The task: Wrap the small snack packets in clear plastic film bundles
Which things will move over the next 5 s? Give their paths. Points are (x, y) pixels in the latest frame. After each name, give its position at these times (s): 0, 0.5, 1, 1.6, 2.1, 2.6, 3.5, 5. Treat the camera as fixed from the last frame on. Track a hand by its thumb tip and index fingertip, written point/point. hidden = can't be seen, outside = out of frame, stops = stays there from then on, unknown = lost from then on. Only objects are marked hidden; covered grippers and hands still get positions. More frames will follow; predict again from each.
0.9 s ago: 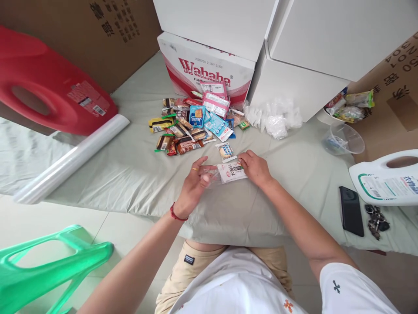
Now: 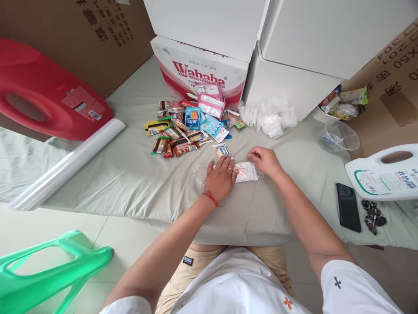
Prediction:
right hand: (250, 155)/(249, 157) (255, 168)/(256, 168) (262, 170)/(258, 159) (263, 167)/(259, 165) (265, 168)/(262, 164) (265, 167)/(264, 165) unknown

